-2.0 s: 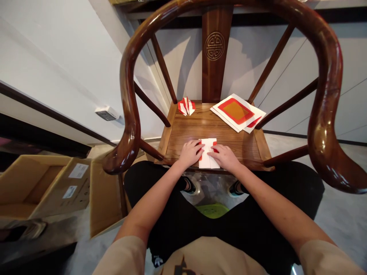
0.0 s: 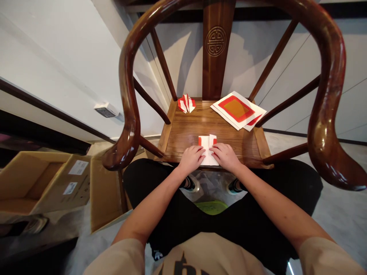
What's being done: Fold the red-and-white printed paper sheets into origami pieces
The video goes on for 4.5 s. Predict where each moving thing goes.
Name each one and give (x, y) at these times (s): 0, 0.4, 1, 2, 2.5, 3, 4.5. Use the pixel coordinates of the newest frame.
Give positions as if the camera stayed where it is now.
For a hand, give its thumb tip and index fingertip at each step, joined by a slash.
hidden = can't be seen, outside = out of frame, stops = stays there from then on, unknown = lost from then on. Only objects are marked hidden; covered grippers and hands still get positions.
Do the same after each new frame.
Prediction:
left hand: (205, 156)/(206, 151) (208, 168)/(206, 154) (202, 165)/(203, 157) (206, 167)/(206, 165) (206, 162)/(206, 162) (205, 157)/(206, 156) (204, 158)/(206, 157)
right hand: (213, 154)/(209, 150) (218, 163)/(210, 154) (216, 167)/(210, 159) (212, 165)/(209, 158) (212, 160)/(212, 159) (212, 158)/(213, 158) (211, 157)/(211, 157)

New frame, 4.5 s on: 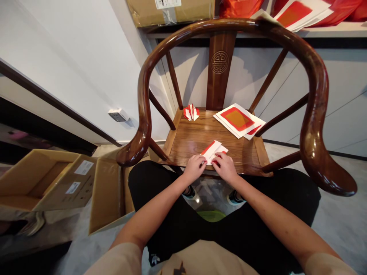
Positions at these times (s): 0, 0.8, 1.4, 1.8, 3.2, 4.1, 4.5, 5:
right hand: (213, 162)/(213, 162) (213, 163)/(213, 163) (213, 163)/(213, 163) (212, 165)/(212, 165) (212, 163)/(212, 163) (212, 163)/(212, 162) (212, 169)/(211, 163) (212, 179)/(216, 165)

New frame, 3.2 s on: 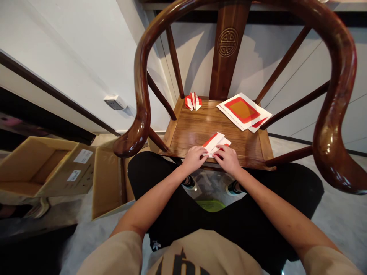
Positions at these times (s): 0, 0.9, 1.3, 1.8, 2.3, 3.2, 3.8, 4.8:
red-and-white partly folded paper sheet: (216, 145) (216, 145) (215, 145) (216, 145) (216, 145) (214, 143) (213, 138) (214, 148)
left hand: (208, 156)/(209, 154) (208, 155)/(209, 154) (209, 156)/(210, 155) (208, 156)/(209, 155) (208, 156)/(210, 155) (204, 144)/(205, 133) (210, 150)/(211, 148) (215, 163)/(213, 160)
right hand: (214, 155)/(214, 155) (214, 155)/(214, 154) (214, 162)/(213, 155) (213, 171)/(217, 157) (214, 169)/(218, 158) (224, 144)/(221, 140) (219, 147)/(219, 143) (221, 152)/(217, 150)

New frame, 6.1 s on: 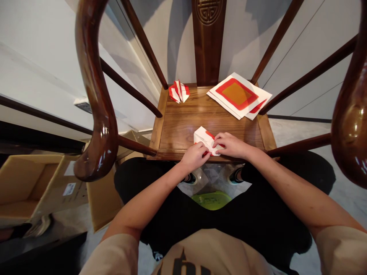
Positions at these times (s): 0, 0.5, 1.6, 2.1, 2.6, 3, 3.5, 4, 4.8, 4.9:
left hand: (210, 153)/(208, 155) (210, 153)/(208, 154) (207, 155)/(203, 154) (204, 154)/(204, 152) (201, 150)/(200, 147) (199, 151)/(201, 149) stops
right hand: (216, 152)/(213, 149) (215, 153)/(213, 149) (217, 155)/(213, 149) (211, 157)/(211, 149) (211, 162)/(207, 154) (206, 160)/(205, 159) (207, 152)/(205, 152) stops

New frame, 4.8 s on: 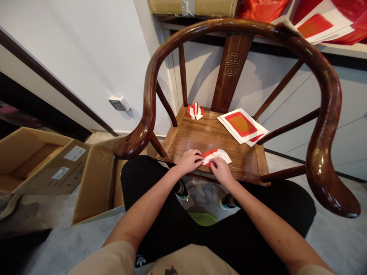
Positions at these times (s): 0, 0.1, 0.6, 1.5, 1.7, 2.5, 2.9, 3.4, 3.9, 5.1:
left hand: (203, 162)/(205, 160) (204, 163)/(205, 160) (206, 164)/(204, 160) (202, 162)/(204, 160) (200, 161)/(204, 159) (207, 165)/(210, 162) (214, 177)/(214, 172) (216, 177)/(215, 174) (215, 177)/(216, 174) (215, 168)/(213, 169)
right hand: (212, 163)/(209, 163) (211, 163)/(209, 164) (209, 171)/(208, 164) (223, 168)/(220, 163) (224, 168)/(220, 167) (219, 171)/(217, 167) (224, 166)/(220, 164) stops

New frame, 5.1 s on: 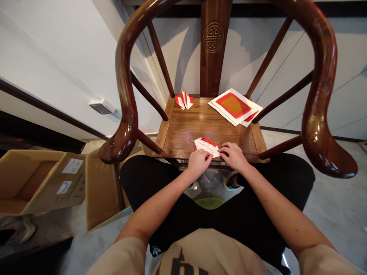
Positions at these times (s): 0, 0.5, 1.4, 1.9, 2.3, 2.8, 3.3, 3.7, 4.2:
red-and-white partly folded paper sheet: (207, 148) (206, 148) (206, 148) (207, 138) (207, 137) (206, 137) (207, 140) stops
left hand: (212, 155)/(211, 157) (212, 154)/(210, 156) (212, 155)/(209, 156) (209, 144)/(206, 145) (208, 145)/(202, 144) (198, 141)/(195, 142) (198, 142)/(199, 141) stops
right hand: (221, 153)/(218, 152) (219, 154)/(218, 152) (218, 155)/(218, 152) (216, 146)/(216, 144) (216, 146)/(216, 145) (216, 146)/(216, 145) (219, 147)/(216, 147) (216, 148)/(215, 148) (216, 144)/(217, 144)

